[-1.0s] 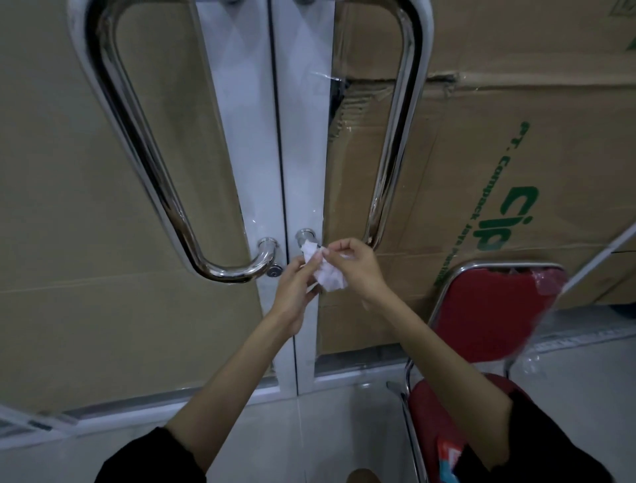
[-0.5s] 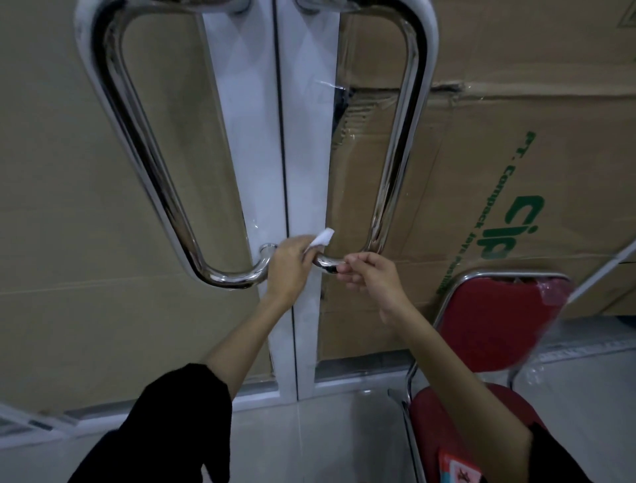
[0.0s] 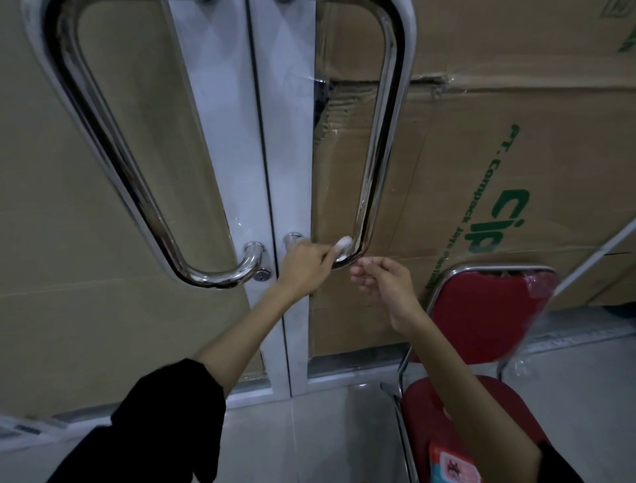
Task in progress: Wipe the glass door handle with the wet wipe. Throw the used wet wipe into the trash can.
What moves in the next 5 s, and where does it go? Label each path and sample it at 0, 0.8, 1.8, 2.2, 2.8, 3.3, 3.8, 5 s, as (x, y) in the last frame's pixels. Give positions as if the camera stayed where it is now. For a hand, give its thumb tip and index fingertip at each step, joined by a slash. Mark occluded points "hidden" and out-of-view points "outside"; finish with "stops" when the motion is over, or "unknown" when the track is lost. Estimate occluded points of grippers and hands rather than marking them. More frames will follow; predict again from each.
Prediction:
white wet wipe: (343, 246) (287, 258) (157, 261) outside outside hidden hidden outside
left hand: (339, 242)/(322, 266) (292, 264)/(303, 266) (144, 246)/(175, 247) outside outside unknown
right hand: (365, 260)/(357, 261) (373, 258)/(365, 256) (183, 264)/(181, 273) outside outside unknown

